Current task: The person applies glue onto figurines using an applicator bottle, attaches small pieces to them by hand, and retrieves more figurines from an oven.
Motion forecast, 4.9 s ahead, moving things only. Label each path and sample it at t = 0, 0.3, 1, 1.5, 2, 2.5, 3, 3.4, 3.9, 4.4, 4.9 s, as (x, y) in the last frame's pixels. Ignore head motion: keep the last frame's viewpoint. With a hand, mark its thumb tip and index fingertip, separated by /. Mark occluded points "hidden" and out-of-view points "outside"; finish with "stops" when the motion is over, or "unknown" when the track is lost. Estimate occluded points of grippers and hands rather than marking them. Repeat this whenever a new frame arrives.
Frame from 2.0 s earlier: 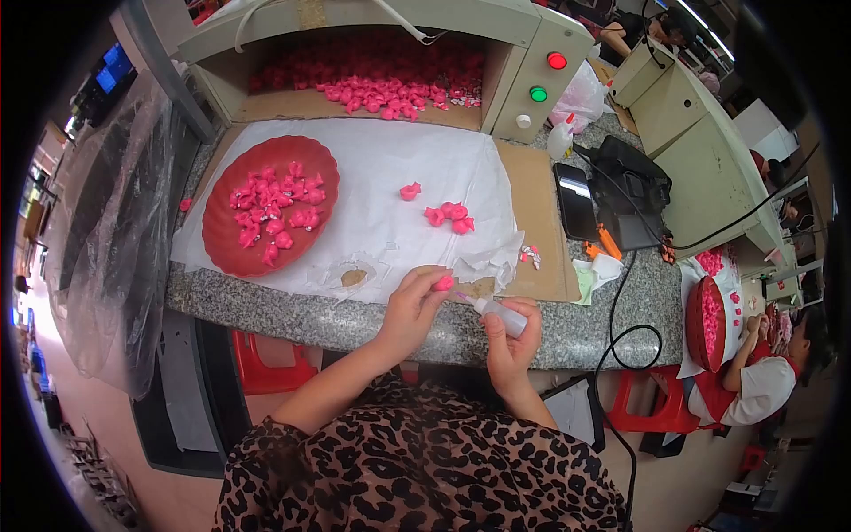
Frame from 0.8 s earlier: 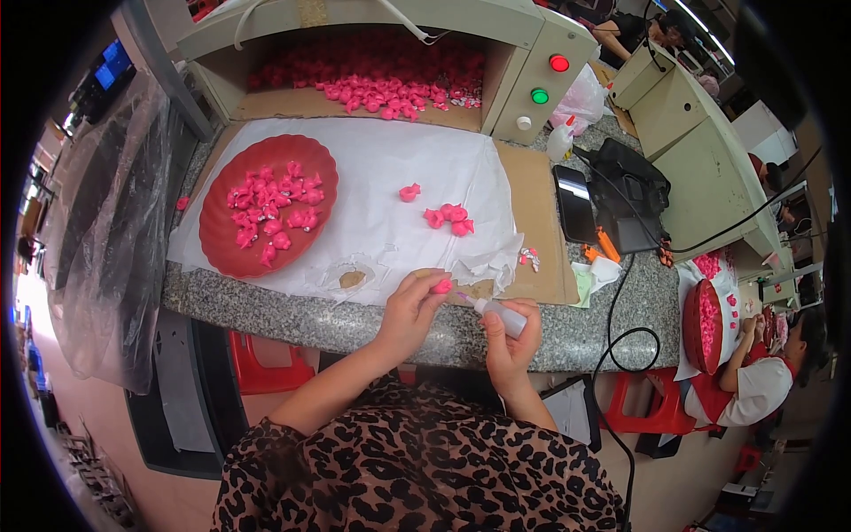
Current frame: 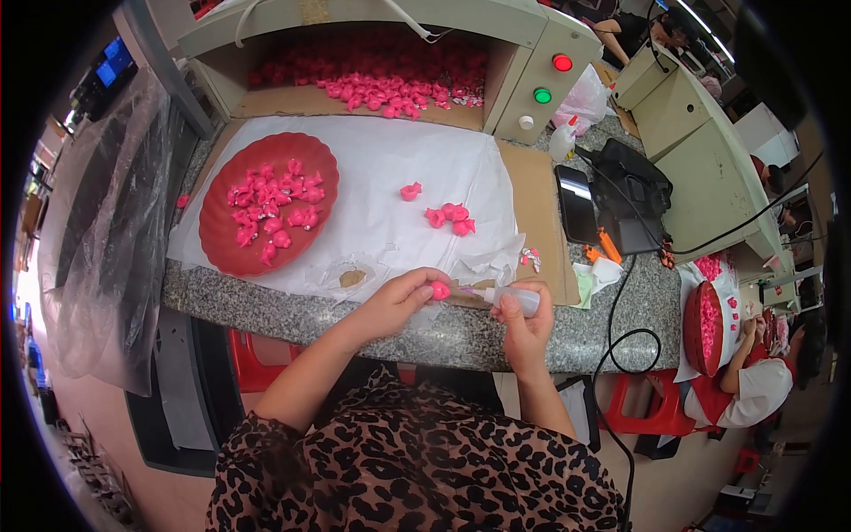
translucent glue applicator bottle: (515, 299) (508, 300) (507, 301) (505, 305) (503, 308) (504, 307) (510, 306) (549, 301) (547, 273) (545, 276) (510, 310)
pink figurine: (439, 290) (438, 292) (439, 293) (439, 291) (438, 288) (437, 286) (436, 286) (441, 290) (464, 299) stops
left hand: (438, 291)/(450, 284) (435, 291)/(452, 287) (436, 292)/(453, 288) (437, 292)/(451, 287) (434, 291)/(444, 286) (432, 292)/(443, 284) (438, 297)/(438, 285) (446, 305)/(440, 293) (466, 311)/(463, 297) stops
right hand: (509, 298)/(517, 292) (500, 300)/(509, 294) (497, 300)/(506, 293) (494, 305)/(504, 298) (494, 308)/(503, 304) (496, 304)/(506, 302) (506, 304)/(510, 300) (535, 310)/(550, 293) (538, 274)/(544, 271) (534, 277)/(544, 283) (482, 308)/(482, 311)

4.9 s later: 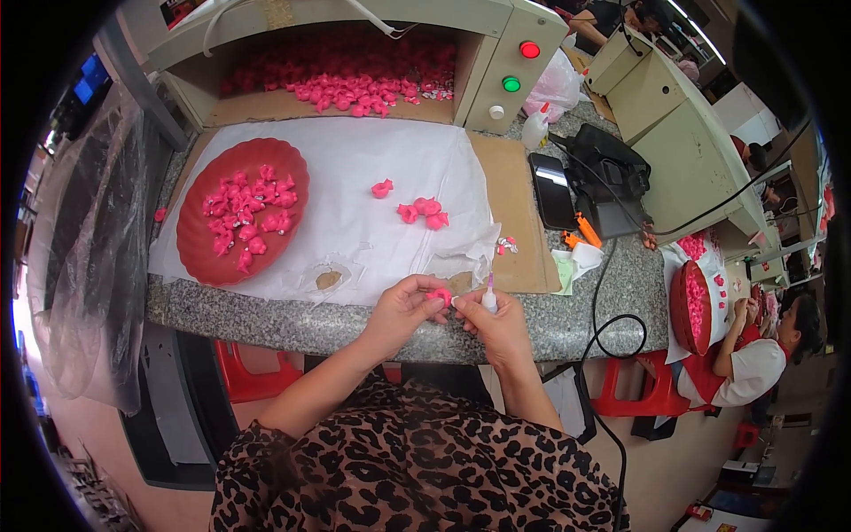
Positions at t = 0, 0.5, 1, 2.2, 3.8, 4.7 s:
translucent glue applicator bottle: (489, 302) (485, 301) (484, 298) (468, 314) (469, 320) (477, 297)
pink figurine: (440, 297) (440, 300) (445, 292) (441, 298) (313, 234) hidden
pink figurine: (407, 213) (407, 213) (407, 213) (407, 213) (407, 213) (417, 252)
left hand: (443, 303)/(447, 288) (444, 308)/(447, 294) (442, 301)/(448, 284) (450, 306)/(458, 303) (303, 241)/(326, 234) (416, 256)/(428, 252)
right hand: (460, 301)/(461, 304) (457, 303)/(459, 306) (462, 297)/(456, 296) (456, 300)/(447, 307) (472, 291)/(456, 305) (487, 292)/(473, 277)

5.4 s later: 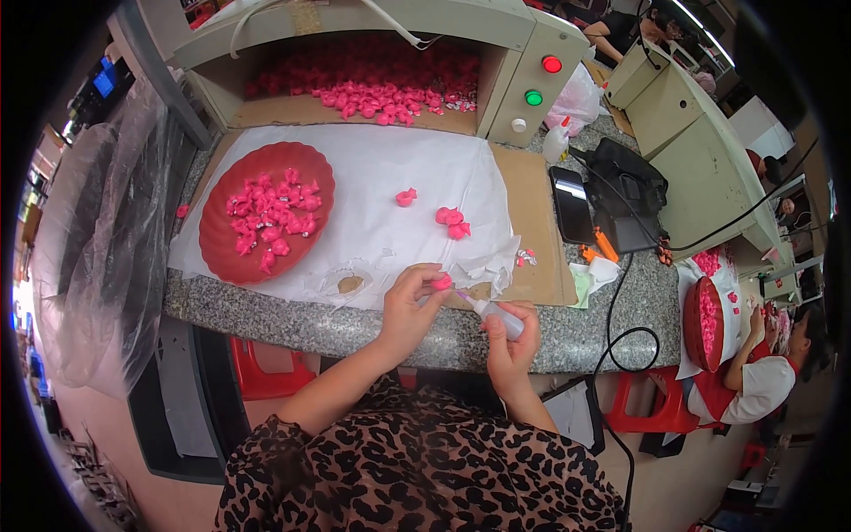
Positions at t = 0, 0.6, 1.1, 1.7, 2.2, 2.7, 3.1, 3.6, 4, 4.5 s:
translucent glue applicator bottle: (500, 318) (495, 320) (493, 319) (499, 314) (501, 313) (507, 307) stops

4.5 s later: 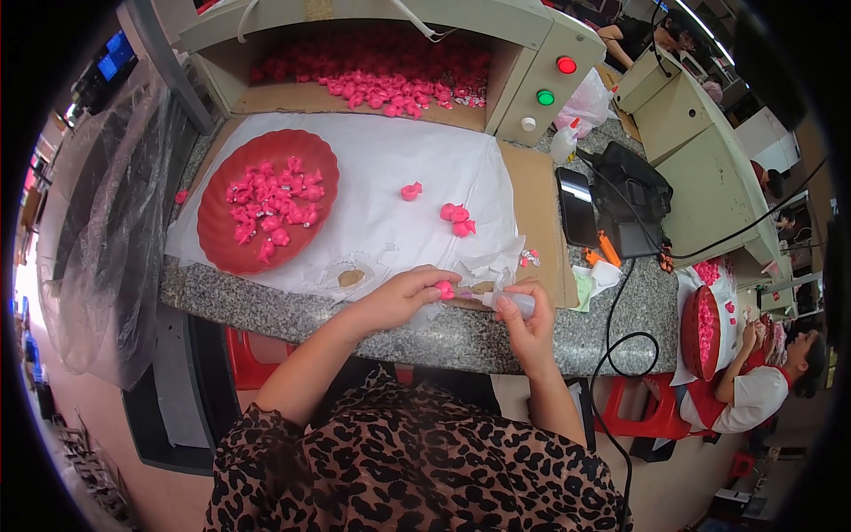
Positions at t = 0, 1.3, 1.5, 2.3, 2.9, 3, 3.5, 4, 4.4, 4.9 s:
translucent glue applicator bottle: (512, 303) (508, 310) (504, 313) (495, 321) (514, 307) (521, 307) (567, 265) (546, 289) (503, 306) (496, 305)
pink figurine: (445, 290) (444, 284) (441, 284) (436, 283) (431, 282) (432, 280) (454, 284) (455, 291) (455, 297) (455, 300)
tiny silver and pink piece: hidden hidden hidden hidden hidden hidden hidden (514, 279) (471, 295) (464, 299)
right hand: (503, 302)/(509, 296) (499, 311)/(505, 305) (497, 311)/(504, 306) (487, 320)/(499, 312) (517, 310)/(515, 293) (528, 307)/(526, 286) (551, 264)/(551, 258) (521, 284)/(522, 283) (476, 303)/(476, 301) (474, 301)/(472, 300)

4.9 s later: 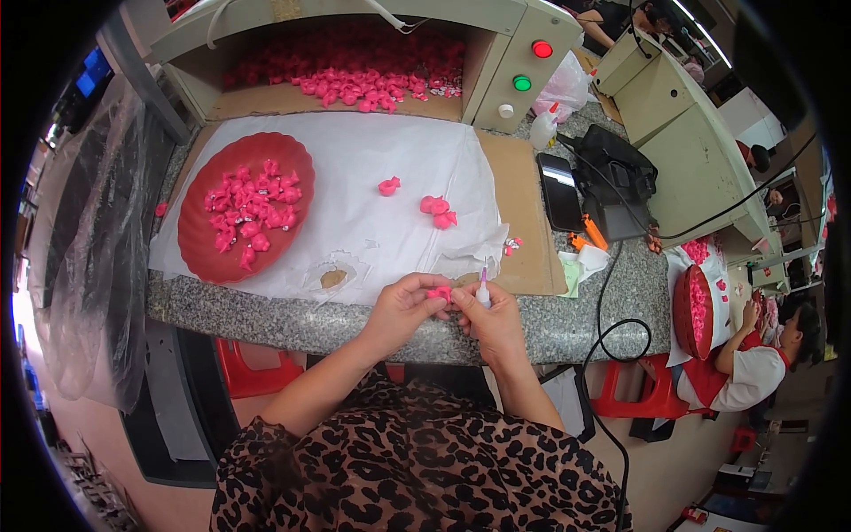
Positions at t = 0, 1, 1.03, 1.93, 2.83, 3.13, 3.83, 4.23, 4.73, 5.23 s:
translucent glue applicator bottle: (483, 297) (471, 313) (471, 313) (470, 323) (471, 323) (472, 321) (460, 303) (474, 288) (504, 279) (481, 305)
pink figurine: (440, 294) (445, 298) (445, 297) (452, 288) (360, 252) hidden hidden hidden hidden hidden
pink figurine: (388, 186) (388, 186) (388, 186) (388, 186) (388, 186) (388, 186) (432, 308) (445, 295) (428, 271) (422, 271)
left hand: (445, 302)/(451, 286) (452, 300)/(468, 299) (451, 299)/(466, 299) (462, 298)/(464, 298) (352, 254)/(368, 257) (320, 212)/(329, 201) (432, 324)/(425, 311) (447, 302)/(450, 292) (435, 286)/(435, 268) (427, 284)/(427, 266)
right hand: (459, 294)/(458, 293) (460, 299)/(454, 303) (461, 298)/(454, 303) (470, 292)/(461, 302) (462, 298)/(463, 305) (468, 296)/(463, 304) (477, 287)/(457, 284) (489, 278)/(473, 276) (511, 279)/(505, 271) (472, 306)/(484, 299)

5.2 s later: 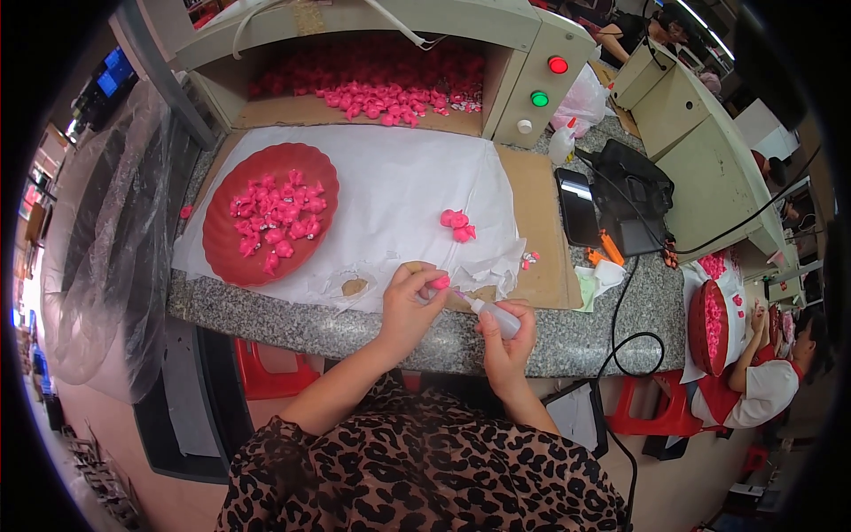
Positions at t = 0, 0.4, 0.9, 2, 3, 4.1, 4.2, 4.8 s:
translucent glue applicator bottle: (497, 317) (494, 318) (494, 318) (499, 313) (509, 299) stops
right hand: (488, 317)/(500, 311) (486, 317)/(499, 310) (486, 317)/(498, 310) (490, 314)/(501, 308) (499, 300)/(507, 291) stops

